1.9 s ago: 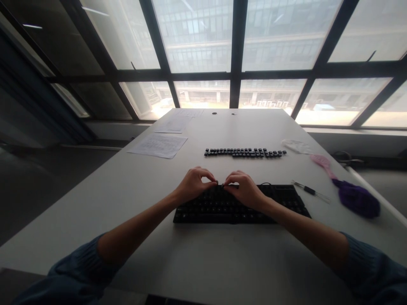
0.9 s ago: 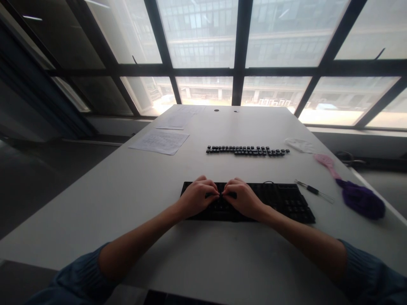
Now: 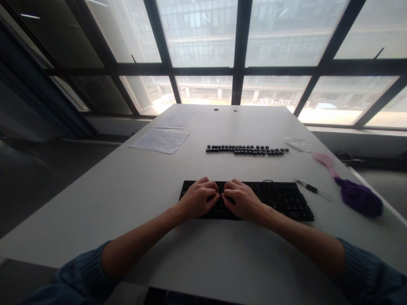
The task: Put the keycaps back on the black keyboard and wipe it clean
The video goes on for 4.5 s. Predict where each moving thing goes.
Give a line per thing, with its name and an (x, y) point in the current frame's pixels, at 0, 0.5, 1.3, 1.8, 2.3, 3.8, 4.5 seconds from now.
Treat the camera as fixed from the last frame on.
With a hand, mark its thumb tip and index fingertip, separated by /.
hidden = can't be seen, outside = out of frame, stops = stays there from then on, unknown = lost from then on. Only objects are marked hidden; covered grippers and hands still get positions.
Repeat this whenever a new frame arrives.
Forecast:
black keycap: hidden hidden hidden (235, 159) (230, 190) hidden hidden
black keycap: hidden hidden hidden (240, 157) (234, 190) hidden hidden
left hand: (219, 196)/(218, 202) (219, 181)/(219, 185) (237, 151)/(237, 155) (234, 159)/(234, 158) (229, 190)/(230, 191) (231, 195)/(228, 202) (230, 194)/(228, 203)
right hand: (224, 197)/(225, 202) (234, 181)/(230, 183) (239, 151)/(238, 154) (241, 156)/(240, 158) (236, 191)/(234, 192) (235, 195)/(238, 201) (235, 196)/(239, 201)

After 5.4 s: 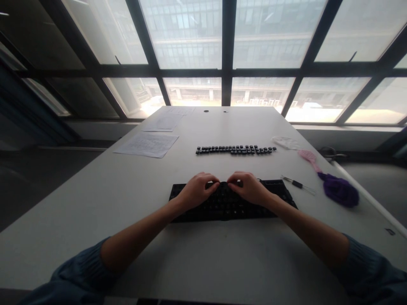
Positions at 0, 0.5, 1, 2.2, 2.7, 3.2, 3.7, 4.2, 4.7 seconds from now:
left hand: (219, 184)/(220, 184) (231, 152)/(233, 151) (233, 151)/(233, 155) (229, 192)/(230, 193) (229, 194)/(230, 196) (231, 197)/(229, 201) (231, 196)/(229, 202) (231, 195)/(231, 199) (232, 155)/(233, 155)
right hand: (231, 183)/(228, 184) (237, 152)/(236, 152) (235, 151)/(235, 155) (236, 193)/(234, 194) (236, 193)/(233, 194) (235, 196)/(235, 199) (236, 197)/(236, 201) (236, 195)/(236, 199) (256, 154)/(253, 153)

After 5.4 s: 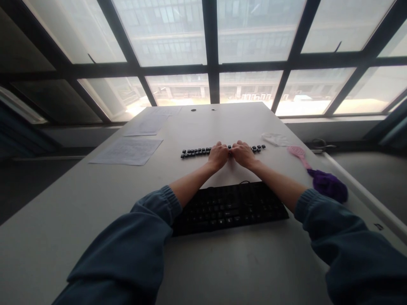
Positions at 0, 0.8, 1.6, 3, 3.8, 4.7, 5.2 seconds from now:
left hand: (228, 153)/(229, 156) (225, 196)/(225, 197) (226, 201)/(228, 203) (228, 205)/(226, 211) (235, 218)/(234, 208) (221, 183)/(221, 176) (233, 151)/(233, 150)
right hand: (233, 152)/(232, 156) (236, 197)/(235, 198) (235, 198)/(233, 201) (235, 203)/(236, 209) (273, 176)/(271, 181) (263, 165)/(260, 164) (248, 152)/(245, 151)

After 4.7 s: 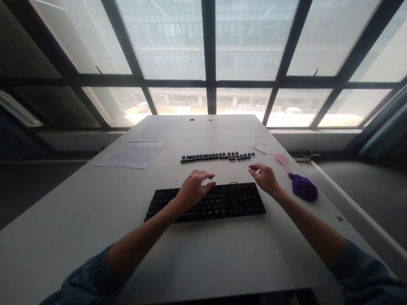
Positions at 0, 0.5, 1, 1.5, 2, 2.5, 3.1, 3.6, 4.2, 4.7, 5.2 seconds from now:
black keycap: hidden hidden hidden (230, 158) (227, 190) (228, 194) hidden hidden hidden hidden hidden
black keycap: hidden hidden hidden (233, 158) (233, 191) (231, 194) hidden hidden hidden hidden hidden
left hand: (215, 184)/(215, 178) (226, 158)/(227, 157) (231, 159)/(230, 161) (230, 158)/(230, 160) (226, 190)/(227, 191) (227, 195)/(228, 196) (229, 197)/(229, 201) (229, 197)/(228, 202) (230, 199)/(228, 202) (233, 162)/(234, 160) (240, 159)/(239, 161)
right hand: (250, 170)/(248, 169) (239, 159)/(237, 158) (234, 160)/(233, 162) (235, 159)/(233, 161) (237, 192)/(233, 192) (235, 195)/(231, 196) (234, 196)/(232, 200) (233, 197)/(234, 201) (233, 199)/(234, 202) (249, 157)/(246, 157) (243, 158)/(242, 161)

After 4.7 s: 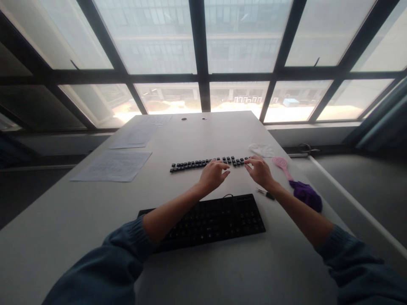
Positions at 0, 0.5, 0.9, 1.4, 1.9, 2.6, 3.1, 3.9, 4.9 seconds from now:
left hand: (229, 172)/(230, 170) (237, 165)/(236, 167) (236, 164)/(237, 167) (234, 205)/(235, 207) (234, 212)/(235, 213) (237, 214)/(235, 219) (237, 215)/(234, 219) (229, 196)/(232, 194) (244, 166)/(245, 167)
right hand: (247, 165)/(244, 164) (240, 164)/(239, 166) (240, 164)/(239, 168) (245, 204)/(244, 205) (243, 209)/(241, 212) (242, 212)/(244, 217) (243, 212)/(245, 218) (257, 189)/(253, 190) (247, 163)/(246, 166)

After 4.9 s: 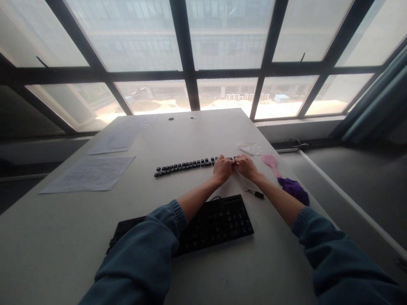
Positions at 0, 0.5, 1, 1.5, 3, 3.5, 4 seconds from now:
black keycap: hidden (231, 194) (235, 211) (234, 212) hidden hidden hidden
black keycap: hidden (238, 190) (238, 209) (238, 210) hidden hidden hidden
left hand: (233, 166)/(234, 167) (231, 195)/(231, 193) (234, 212)/(234, 213) (233, 213)/(235, 216) (236, 217)/(234, 221) (230, 204)/(234, 198) (235, 157)/(234, 155)
right hand: (236, 163)/(234, 166) (239, 190)/(240, 192) (239, 210)/(239, 213) (240, 211)/(241, 215) (241, 213)/(242, 218) (245, 195)/(243, 197) (243, 158)/(241, 156)

